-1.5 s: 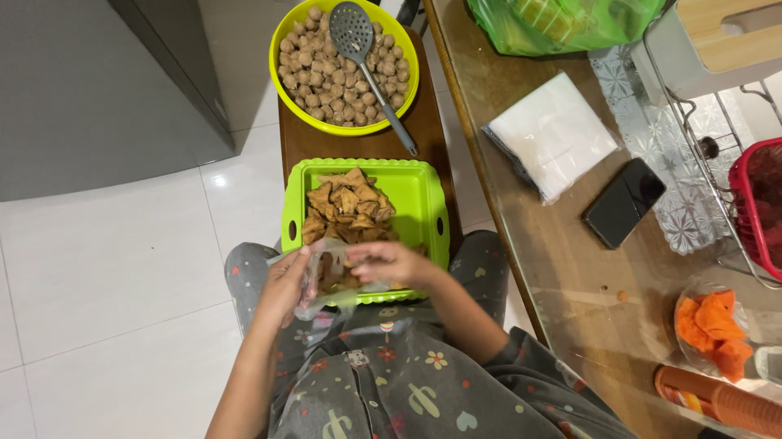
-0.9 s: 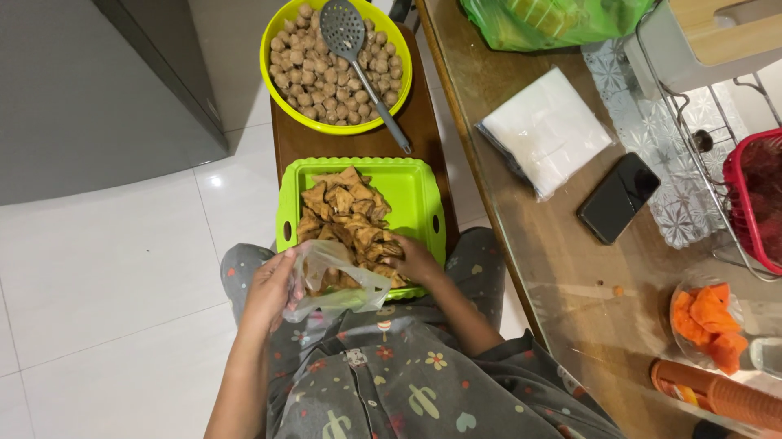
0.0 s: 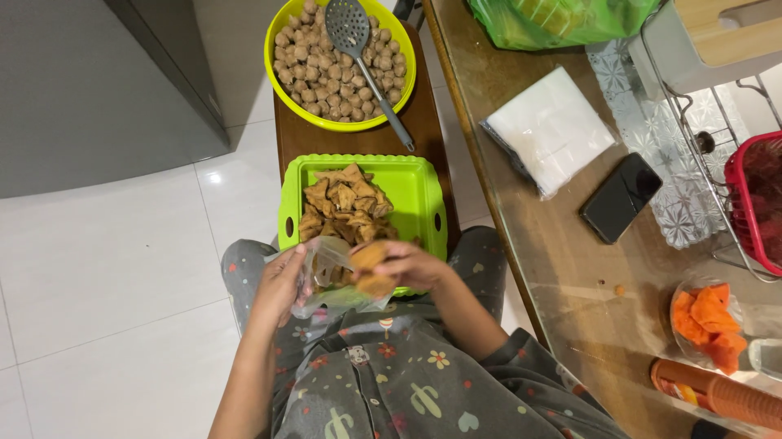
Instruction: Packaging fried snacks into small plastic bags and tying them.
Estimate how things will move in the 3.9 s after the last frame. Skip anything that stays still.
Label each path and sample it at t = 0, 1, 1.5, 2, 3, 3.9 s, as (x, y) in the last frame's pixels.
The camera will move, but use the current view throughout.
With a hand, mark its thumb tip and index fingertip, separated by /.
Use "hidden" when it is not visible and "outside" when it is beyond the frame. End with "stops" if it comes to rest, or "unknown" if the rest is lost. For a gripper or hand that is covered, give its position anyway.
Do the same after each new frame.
handful of fried snacks: hidden hidden (394, 211) (389, 245) (352, 277) hidden
right hand: (370, 267)/(359, 252) (358, 249)/(353, 216) (388, 216)/(390, 195) (393, 257)/(385, 238) (354, 291)/(338, 263) (352, 215)/(365, 176)

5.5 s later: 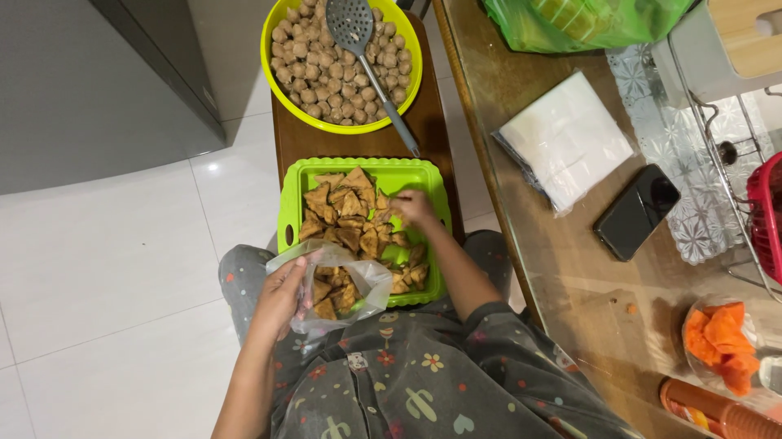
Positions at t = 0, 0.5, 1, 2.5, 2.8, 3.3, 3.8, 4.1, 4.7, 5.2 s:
clear plastic bag: (336, 287) (339, 288) (338, 291) (338, 288) (338, 285) (338, 287) (324, 289) (339, 286) (336, 298) (342, 305)
handful of fried snacks: (397, 212) (384, 206) (409, 233) hidden hidden hidden hidden hidden hidden hidden
handful of fried snacks: hidden hidden hidden (392, 201) (374, 193) (398, 212) (327, 290) hidden hidden hidden
left hand: (301, 257)/(318, 251) (306, 259)/(321, 254) (307, 258)/(322, 253) (303, 256)/(317, 251) (303, 255)/(318, 249) (306, 255)/(320, 250) (294, 256)/(309, 252) (315, 280)/(319, 281) (313, 286)/(323, 286) (305, 278)/(319, 273)
right hand: (384, 203)/(391, 197) (384, 207)/(381, 201) (407, 214)/(399, 215) (390, 196)/(392, 186) (366, 203)/(376, 182) (390, 211)/(395, 198) (321, 307)/(319, 267) (375, 313)/(371, 297) (395, 231)/(390, 204) (362, 248)/(372, 220)

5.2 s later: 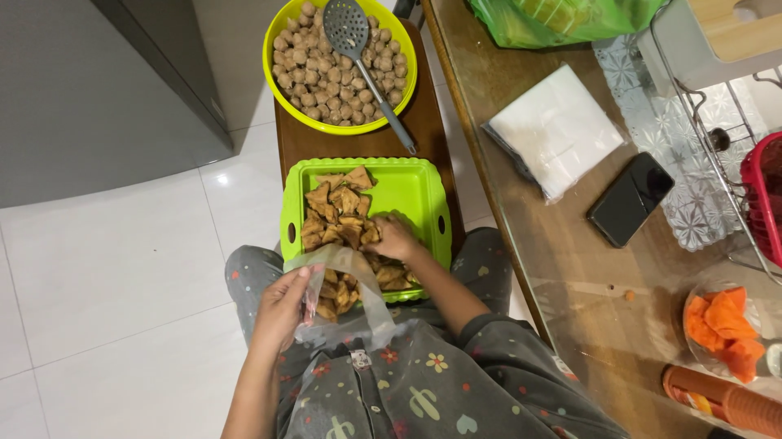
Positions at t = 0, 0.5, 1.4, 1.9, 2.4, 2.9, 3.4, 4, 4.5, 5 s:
handful of fried snacks: (371, 232) (378, 232) (391, 218) (391, 234) (346, 289) hidden hidden hidden hidden hidden
handful of fried snacks: hidden hidden hidden hidden hidden hidden (388, 239) (379, 218) (364, 277) hidden
left hand: (304, 270)/(318, 266) (306, 268)/(320, 267) (308, 269)/(321, 268) (312, 263)/(325, 260) (306, 256)/(319, 253) (303, 257)/(315, 254) (302, 258)/(314, 254) (304, 258)/(317, 257) (310, 255)/(322, 253) (303, 256)/(316, 254)
right hand: (362, 245)/(372, 218) (378, 248)/(378, 220) (392, 233)/(389, 201) (404, 245)/(383, 213) (359, 296)/(343, 265) (397, 237)/(389, 215) (381, 234)/(384, 223) (378, 221)/(375, 211) (366, 277)/(341, 249) (369, 209)/(364, 184)

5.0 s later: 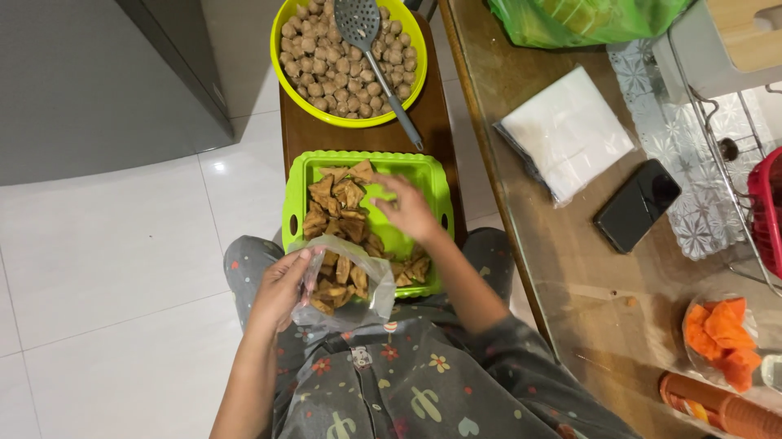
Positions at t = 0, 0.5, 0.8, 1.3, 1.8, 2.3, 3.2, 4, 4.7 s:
handful of fried snacks: (354, 183) (354, 180) (357, 183) (394, 205) (371, 255) (354, 280) hidden hidden hidden
right hand: (373, 205)/(370, 180) (342, 198)/(367, 167) (350, 196)/(367, 174) (394, 198)/(393, 191) (373, 271)/(365, 242) (354, 291)/(343, 259) (389, 207)/(397, 188) (374, 218)/(369, 200) (350, 237)/(358, 214)

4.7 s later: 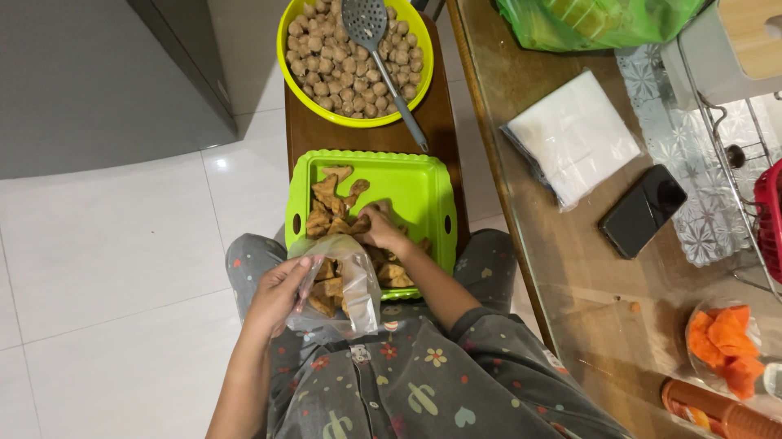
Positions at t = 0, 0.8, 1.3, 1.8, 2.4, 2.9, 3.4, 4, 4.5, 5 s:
clear plastic bag: (335, 288) (335, 287) (336, 285) (337, 283) (334, 286) (334, 287) (338, 277) (340, 280) (341, 280) (356, 301)
handful of fried snacks: (363, 224) (377, 227) (392, 223) (339, 291) hidden hidden hidden hidden hidden hidden
handful of fried snacks: hidden hidden hidden hidden (367, 215) (385, 221) (343, 315) hidden hidden hidden
left hand: (308, 259)/(320, 258) (308, 259)/(320, 255) (310, 258)/(323, 255) (307, 252)/(317, 251) (307, 254)/(319, 251) (307, 255)/(319, 252) (315, 251)/(321, 250) (318, 285)/(312, 240) (287, 300)/(278, 289) (314, 305)/(305, 309)
right hand: (350, 240)/(359, 217) (382, 248)/(369, 225) (392, 226)/(387, 202) (339, 302)/(327, 266) (388, 245)/(367, 205) (382, 234)/(376, 203) (343, 308)/(314, 290) (375, 272)/(391, 248) (399, 288)/(396, 286) (403, 308)/(396, 302)

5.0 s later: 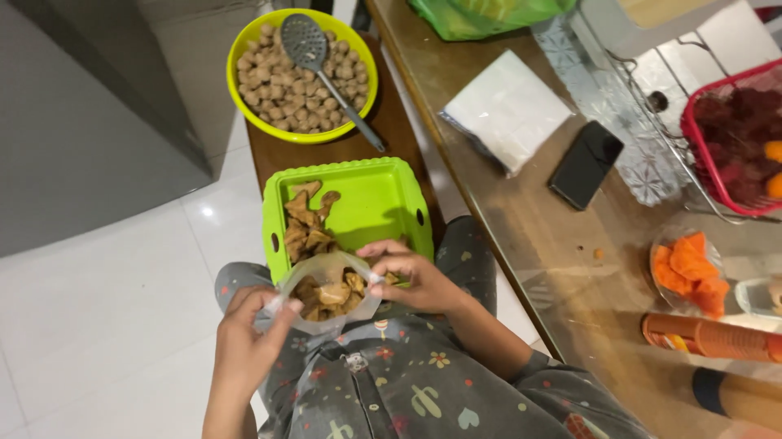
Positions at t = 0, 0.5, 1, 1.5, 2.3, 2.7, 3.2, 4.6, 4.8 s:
left hand: (292, 305)/(284, 311) (335, 303)/(329, 284) (343, 288)/(330, 248) (335, 323)/(327, 317) (322, 290)/(331, 282) (326, 281)/(329, 281) (320, 270)/(323, 275) (324, 276)/(319, 273) (322, 278)/(316, 277)
right hand: (373, 290)/(367, 286) (353, 288)/(341, 269) (331, 313)/(327, 274) (342, 326)/(323, 314) (330, 278)/(331, 288) (327, 291)/(337, 285) (332, 276)/(339, 273) (326, 275)/(326, 258) (329, 267)/(323, 260)

